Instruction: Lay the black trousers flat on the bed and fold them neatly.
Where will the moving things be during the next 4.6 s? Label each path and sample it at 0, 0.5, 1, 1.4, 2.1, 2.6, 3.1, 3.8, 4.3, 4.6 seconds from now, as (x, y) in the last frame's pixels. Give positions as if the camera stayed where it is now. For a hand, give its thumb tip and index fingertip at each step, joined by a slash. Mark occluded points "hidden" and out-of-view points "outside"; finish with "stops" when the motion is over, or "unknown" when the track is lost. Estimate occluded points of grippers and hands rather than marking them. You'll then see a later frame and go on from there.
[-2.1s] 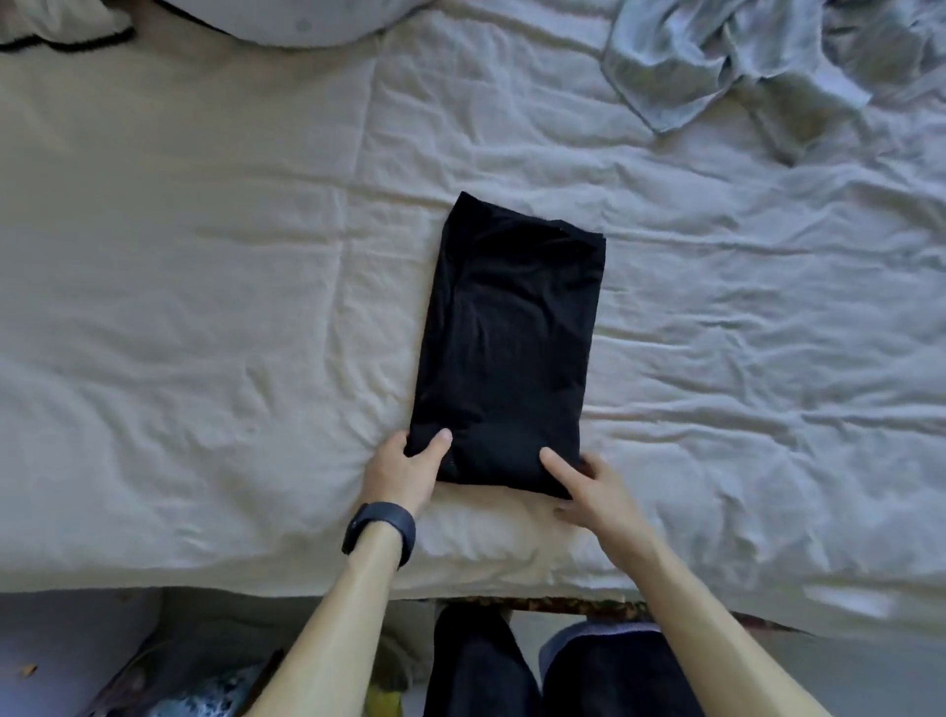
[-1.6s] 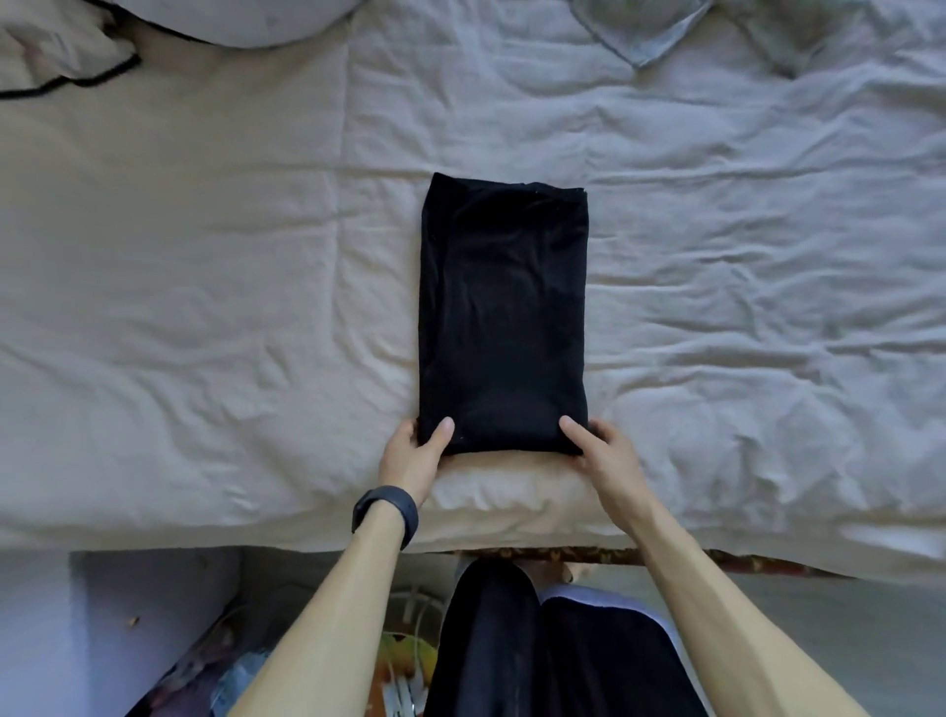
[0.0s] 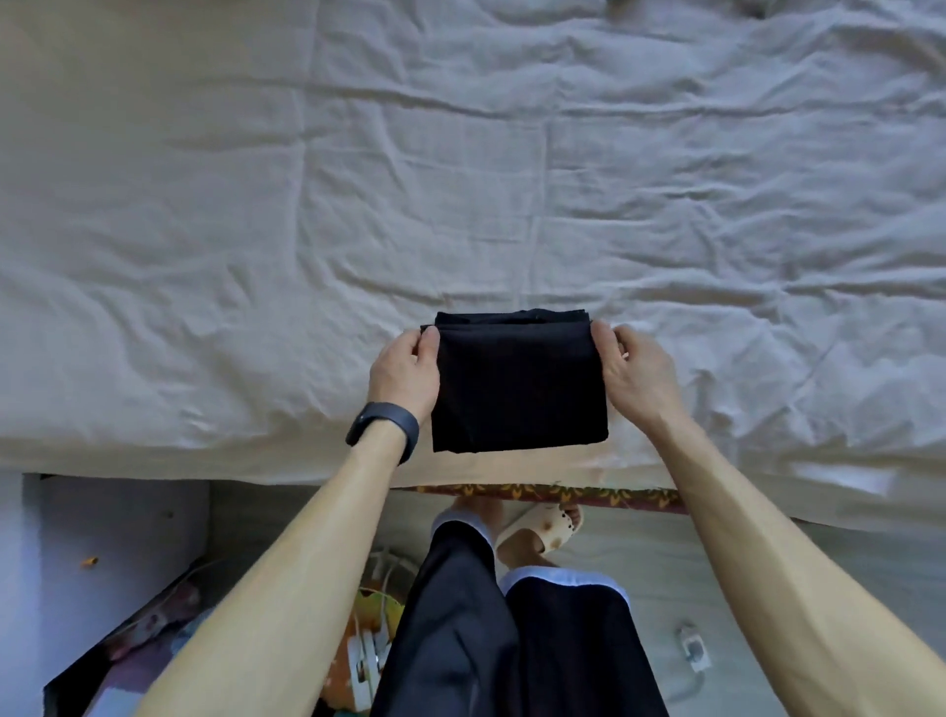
black trousers: (520, 381) (521, 362) (515, 363) (515, 360) (800, 386) hidden hidden hidden hidden hidden
left hand: (425, 326)/(431, 357) (419, 292)/(421, 316) (448, 332)/(432, 327) (451, 330)/(440, 317) (659, 314)/(670, 255) unknown
right hand: (604, 321)/(605, 362) (627, 301)/(618, 331) (592, 337)/(582, 340) (576, 327)/(578, 312) outside unknown

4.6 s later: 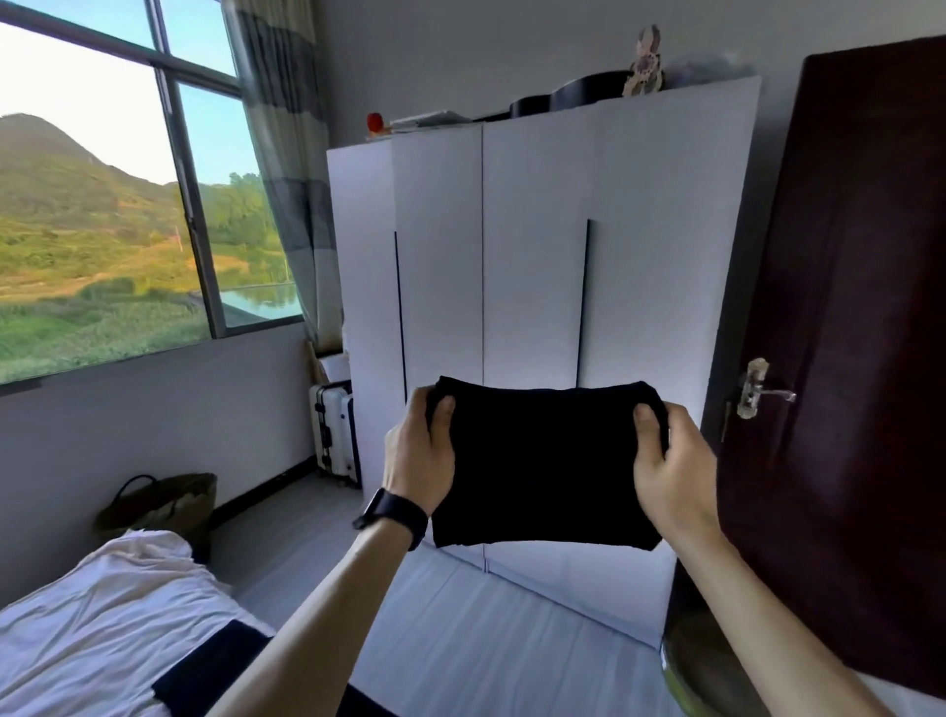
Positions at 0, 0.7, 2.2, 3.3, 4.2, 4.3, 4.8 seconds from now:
black trousers: (544, 466) (545, 502) (384, 477) (228, 651) (235, 686) stops
left hand: (443, 396)/(444, 394) (492, 468)/(493, 473) (348, 495)/(348, 496) (225, 699)/outside (250, 682)/outside (240, 690)/outside outside
right hand: (642, 409)/(633, 417) (579, 460)/(578, 468) (369, 454)/(365, 458) (176, 645)/(166, 659) (221, 682)/(188, 704) (219, 680)/(183, 704) (178, 697)/(162, 716)

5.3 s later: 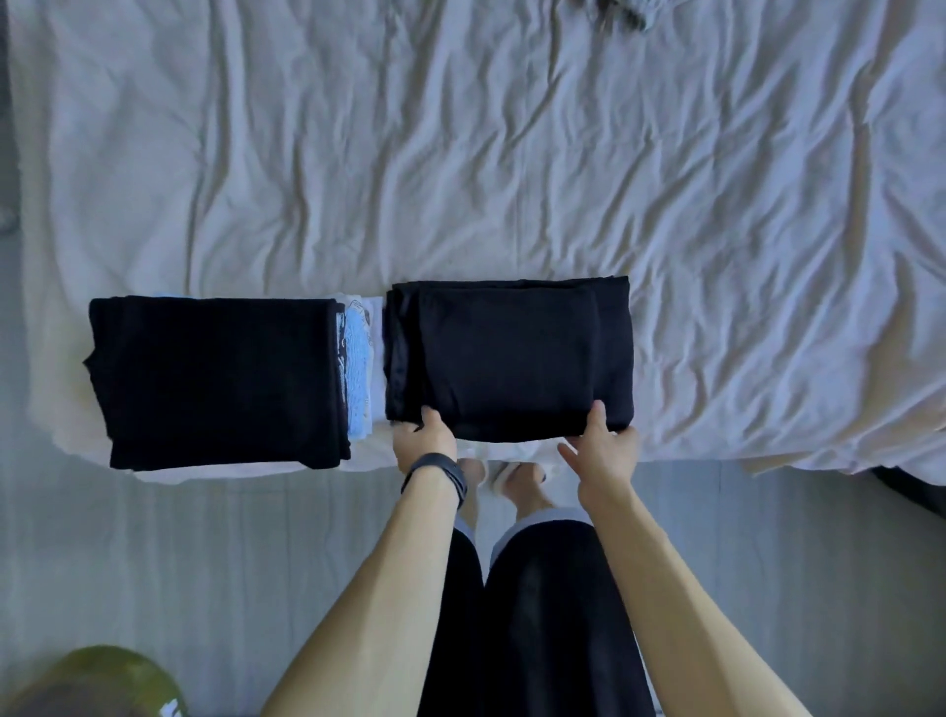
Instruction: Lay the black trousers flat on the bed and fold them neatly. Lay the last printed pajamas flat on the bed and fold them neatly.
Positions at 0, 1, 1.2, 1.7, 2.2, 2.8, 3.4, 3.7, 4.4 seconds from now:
left hand: (427, 405)/(438, 423) (481, 355)/(468, 306) (481, 355)/(474, 301) (441, 365)/(455, 305) unknown
right hand: (596, 405)/(594, 415) (550, 345)/(572, 300) (553, 352)/(577, 301) (717, 468)/(690, 379) unknown

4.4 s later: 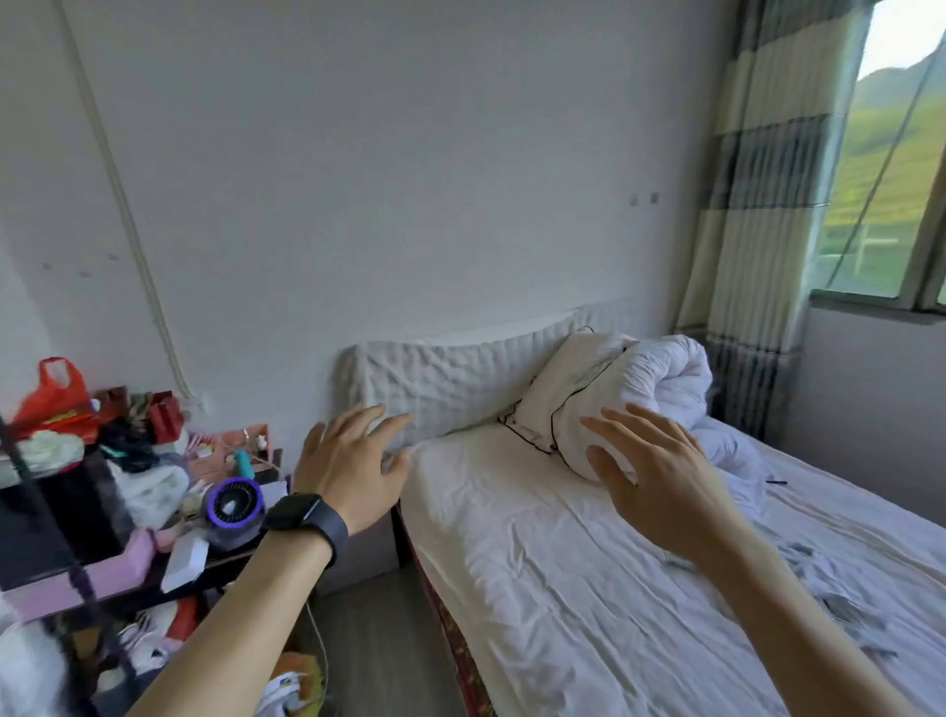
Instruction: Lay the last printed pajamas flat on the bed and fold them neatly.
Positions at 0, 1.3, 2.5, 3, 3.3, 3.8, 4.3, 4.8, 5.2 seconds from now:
pale printed pajama shirt: (820, 588) (820, 588) (820, 588) (783, 577) (752, 577) (636, 494) (575, 429) (601, 381) (614, 382)
left hand: (402, 454)/(406, 419) (563, 517)/(578, 519) (763, 618)/(792, 610) (794, 624)/(800, 626) (732, 608)/(741, 614) (616, 500)/(625, 503) (572, 393)/(579, 390) (587, 306)/(599, 324) (603, 316)/(580, 317)
right hand: (596, 452)/(587, 427) (593, 534)/(608, 543) (709, 674)/(743, 681) (710, 677)/(744, 681) (712, 672)/(741, 683) (636, 528)/(607, 533) (601, 392)/(598, 381) (618, 313)/(602, 303) (643, 317)/(637, 299)

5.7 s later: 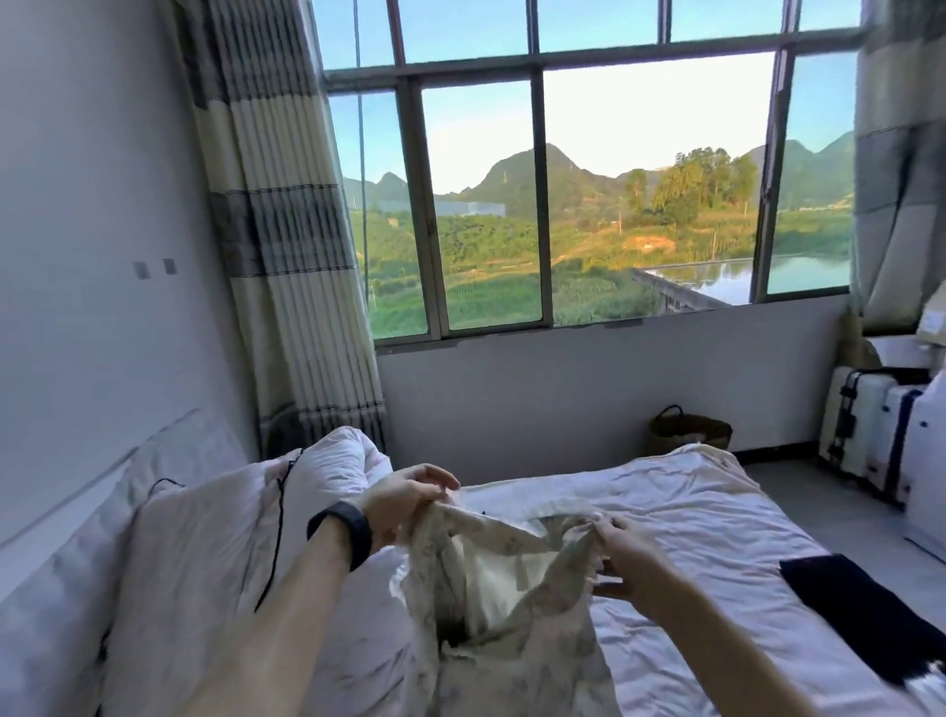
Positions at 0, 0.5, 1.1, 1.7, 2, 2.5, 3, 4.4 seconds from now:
pale printed pajama shirt: (506, 628) (504, 656) (491, 670) (498, 711) outside (457, 661) (540, 641) (468, 664)
left hand: (444, 491)/(454, 493) (432, 505)/(420, 508) (404, 505)/(391, 507) (411, 577)/(404, 578) (404, 519)/(385, 554) (406, 466)/(392, 506) (445, 538)/(446, 544) (348, 529)/(343, 565)
right hand: (597, 522)/(585, 541) (566, 522)/(572, 535) (589, 540)/(572, 540) (577, 541)/(587, 562) (569, 513)/(577, 532) (548, 604)/(550, 613) (611, 474)/(610, 486) (622, 565)/(630, 572)

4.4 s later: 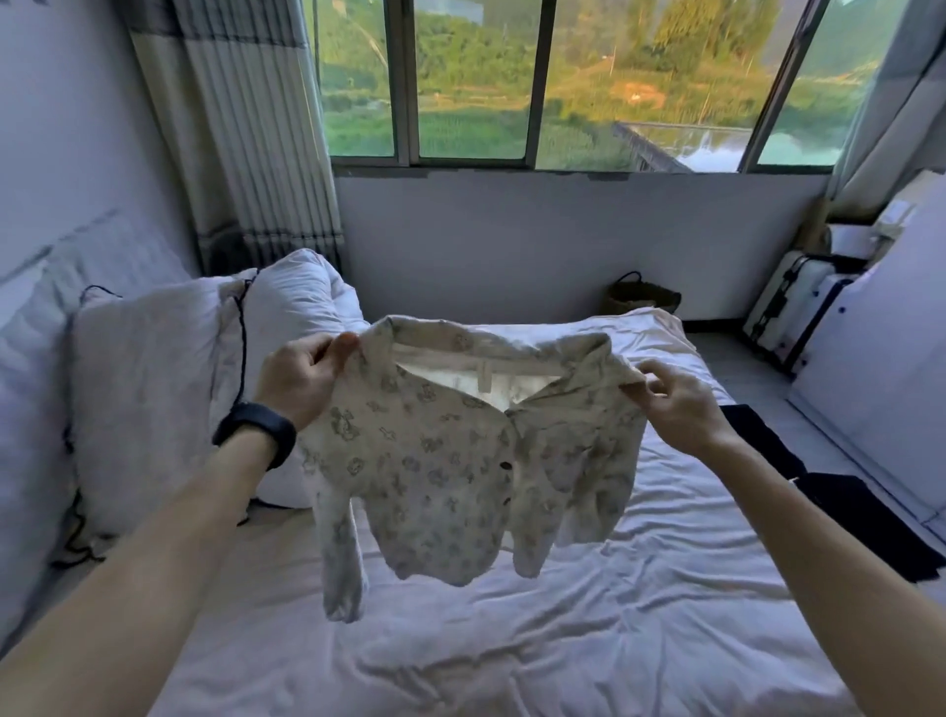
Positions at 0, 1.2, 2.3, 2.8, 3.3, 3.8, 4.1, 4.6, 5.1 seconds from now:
pale printed pajama shirt: (480, 451) outside (491, 589) (490, 602) (502, 627) (496, 641) stops
left hand: (354, 329)/(344, 367) outside/(348, 703) (437, 547)/(440, 528) outside outside outside outside outside outside
right hand: (618, 384)/(623, 389) (783, 710)/(776, 714) (538, 541)/(546, 521) (583, 708)/(601, 705) outside outside outside outside outside

